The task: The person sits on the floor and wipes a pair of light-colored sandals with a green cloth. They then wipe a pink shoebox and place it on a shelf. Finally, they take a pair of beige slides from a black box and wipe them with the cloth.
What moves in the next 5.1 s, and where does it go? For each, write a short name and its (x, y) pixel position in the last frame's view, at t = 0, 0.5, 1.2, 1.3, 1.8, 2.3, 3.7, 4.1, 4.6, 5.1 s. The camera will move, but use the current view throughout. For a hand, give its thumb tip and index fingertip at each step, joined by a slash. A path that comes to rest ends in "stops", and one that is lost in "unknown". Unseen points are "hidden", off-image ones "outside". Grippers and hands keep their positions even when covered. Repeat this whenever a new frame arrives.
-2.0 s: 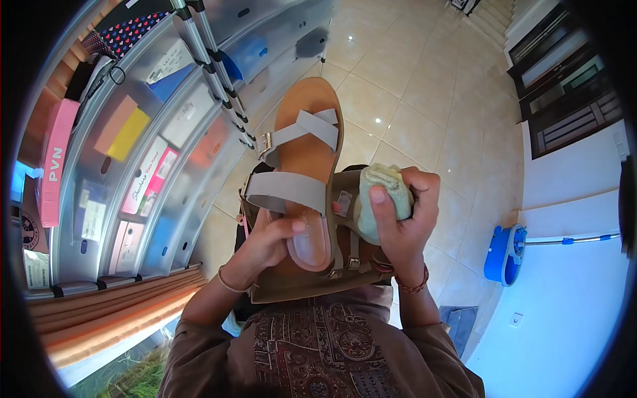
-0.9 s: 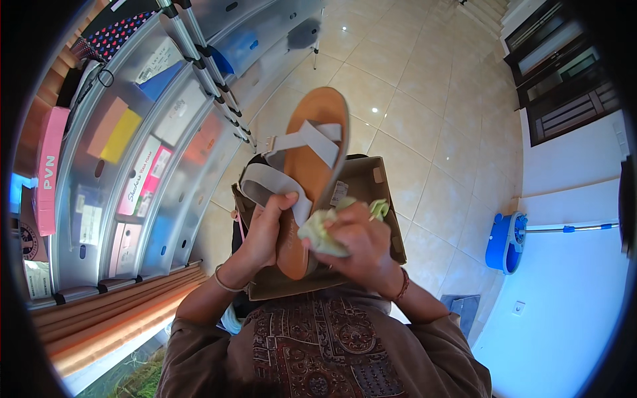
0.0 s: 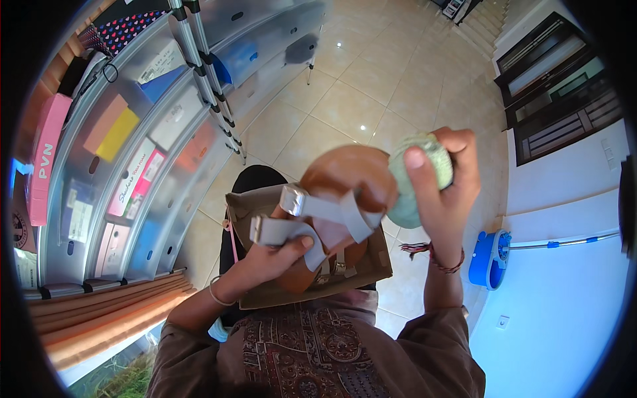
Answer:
tan sandal with light gray straps: (333, 207) (348, 255) (335, 203) (329, 203) (328, 199) (326, 198) (309, 178) (309, 171) (292, 173) (297, 178)
green cloth: (416, 177) (419, 187) (408, 184) (451, 185) (393, 194) (426, 188) (337, 185) (300, 207) (313, 189) (324, 207)
left hand: (309, 241)/(301, 194) (321, 268)/(330, 231) (313, 232)/(309, 191) (315, 230)/(310, 191) (307, 228)/(299, 192) (304, 223)/(293, 188) (305, 213)/(286, 180) (301, 218)/(280, 180) (292, 207)/(268, 177) (296, 212)/(272, 178)
right hand: (398, 152)/(427, 149) (334, 222)/(344, 201) (403, 201)/(393, 183) (386, 210)/(376, 193) (401, 208)/(393, 188) (427, 193)/(435, 193) (338, 209)/(340, 178) (303, 234)/(310, 207) (325, 216)/(323, 191) (331, 228)/(331, 197)

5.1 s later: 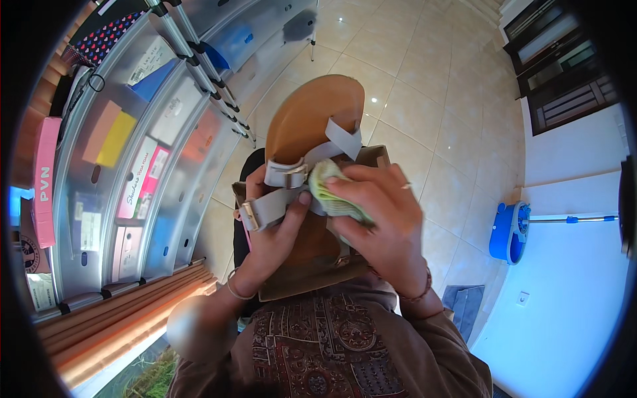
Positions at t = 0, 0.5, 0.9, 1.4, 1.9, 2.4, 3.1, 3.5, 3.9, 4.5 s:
tan sandal with light gray straps: (304, 159) (309, 164) (305, 165) (308, 165) (324, 186) (316, 182) (303, 170) (291, 168) (295, 166) (343, 197)
green cloth: (333, 191) (373, 175) (381, 187) (349, 217) (407, 200) (393, 175) (316, 244) (366, 228) (393, 213) (436, 178)
left hand: (305, 196)/(277, 162) (308, 201)/(277, 168) (294, 198)/(282, 181) (293, 197)/(285, 183) (297, 213)/(291, 185) (291, 211)/(290, 182) (281, 190)/(286, 175) (266, 199)/(291, 172) (282, 193)/(289, 173) (319, 240)/(306, 182)
right hand: (344, 212)/(339, 180) (367, 184)/(380, 152) (379, 196)/(393, 171) (347, 239)/(362, 216) (379, 221)/(415, 178) (381, 182)/(413, 151) (322, 262)/(315, 238) (373, 235)/(406, 196) (384, 211)/(420, 175) (420, 169)/(449, 145)

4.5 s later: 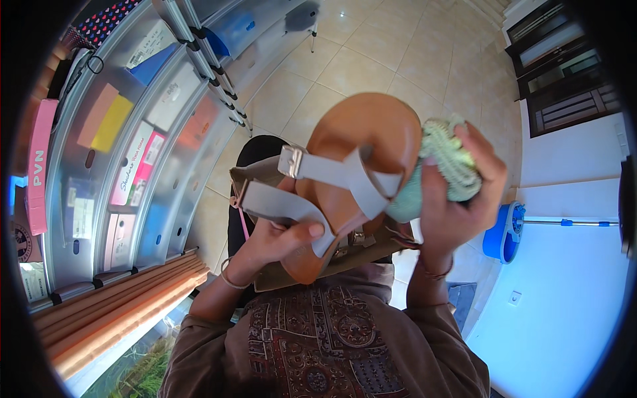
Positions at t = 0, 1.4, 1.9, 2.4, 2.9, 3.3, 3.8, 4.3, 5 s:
tan sandal with light gray straps: (343, 184) (356, 189) (339, 178) (345, 174) (325, 188) (351, 185) (354, 185) (321, 155) (333, 174)
green cloth: (441, 167) (446, 158) (432, 146) (458, 162) (351, 178) (432, 166) (443, 166) (443, 182) (442, 141)
left hand: (318, 228)/(305, 168) (329, 227)/(314, 163) (329, 212)/(307, 161) (317, 202)/(308, 160) (319, 204)/(316, 172) (320, 209)/(319, 175) (324, 207)/(319, 178) (286, 163)/(322, 182) (300, 179)/(323, 187)
right hand: (424, 158)/(455, 134) (433, 138)/(440, 138) (406, 127)/(424, 111) (387, 172)/(421, 149) (358, 212)/(359, 199) (399, 163)/(427, 150) (453, 131)/(464, 125) (487, 135)/(462, 111) (422, 134)/(425, 98)

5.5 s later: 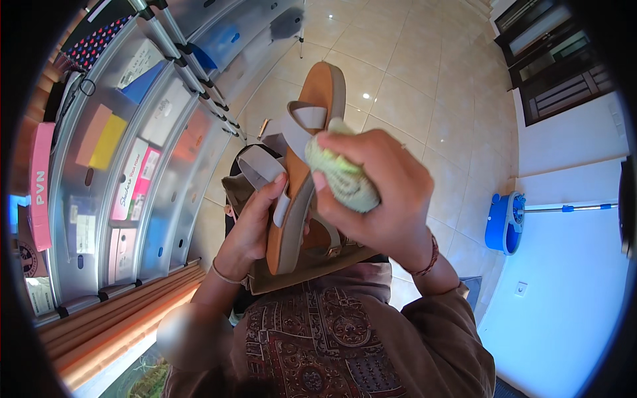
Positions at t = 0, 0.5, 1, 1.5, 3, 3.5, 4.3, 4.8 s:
tan sandal with light gray straps: (301, 164) (298, 158) (290, 155) (297, 161) (284, 151) (301, 154) (278, 147) (278, 143)
green cloth: (340, 169) (299, 259) (323, 250) (348, 170) (329, 214) (322, 206) (318, 228) (314, 190)
left hand: (272, 174)/(302, 188) (269, 166)/(302, 177) (254, 166)/(294, 165) (271, 179)/(301, 181) (275, 178)/(275, 169) (281, 186)/(282, 176) (273, 181)/(268, 162) (267, 201)/(285, 157)
right hand: (319, 181)/(325, 144) (294, 272)/(280, 243) (316, 267)/(306, 237) (331, 175)/(346, 148) (315, 227)/(317, 203) (313, 222)/(317, 198) (300, 244)/(313, 190) (303, 211)/(314, 184)

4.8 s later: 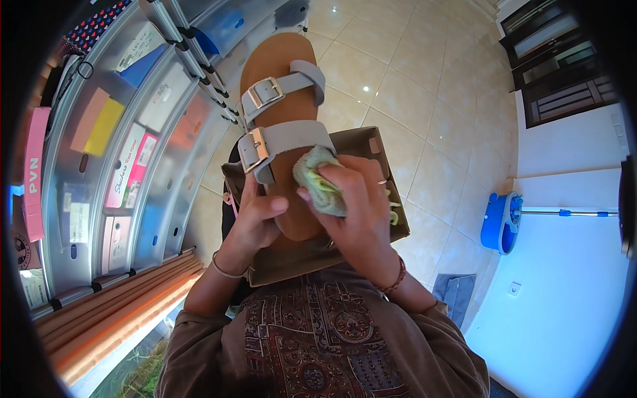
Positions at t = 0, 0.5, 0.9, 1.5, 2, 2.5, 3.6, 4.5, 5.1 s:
tan sandal with light gray straps: (284, 129) (269, 127) (247, 132) (234, 152) (217, 137) (253, 127) (285, 131) (296, 148) (308, 155)
green cloth: (320, 179) (305, 188) (285, 197) (294, 171) (333, 224) (370, 196) (290, 208) (372, 135) (378, 127)
left hand: (270, 189)/(289, 144) (223, 169)/(273, 137) (207, 202)/(263, 159) (219, 207)/(278, 174) (187, 203)/(256, 141) (259, 168)/(239, 140) (272, 182)/(290, 161) (304, 196)/(287, 148) (300, 204)/(306, 165)
right hand: (307, 201)/(321, 173) (309, 209)/(310, 186) (301, 229)/(290, 208) (299, 206)/(315, 194) (344, 233)/(344, 187) (370, 200)/(373, 151) (294, 229)/(286, 203) (378, 164)/(360, 126) (386, 158)/(374, 115)

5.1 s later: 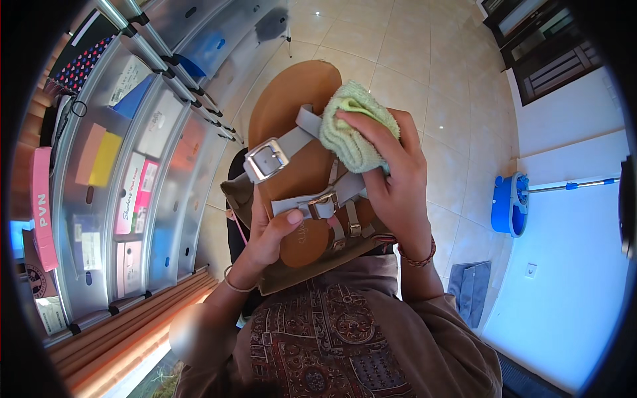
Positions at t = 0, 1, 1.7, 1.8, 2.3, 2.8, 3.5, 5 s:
tan sandal with light gray straps: (297, 164) (337, 182) (328, 174) (328, 177) (326, 181) (319, 176) (275, 154) (243, 157)
green cloth: (356, 127) (410, 122) (413, 110) (372, 138) (358, 148) (387, 148) (326, 214) (300, 209)
left hand: (293, 212)/(297, 174) (332, 223)/(318, 176) (330, 216)/(316, 171) (329, 215)/(318, 169) (328, 220)/(320, 166) (312, 216)/(309, 168) (238, 183)/(287, 158) (227, 210)/(242, 168)
right hand: (370, 157)/(348, 117) (371, 162)/(379, 119) (409, 122)/(407, 97) (388, 148)/(375, 136) (384, 140)/(363, 136) (395, 142)/(379, 112) (314, 213)/(319, 179) (306, 201)/(305, 178)

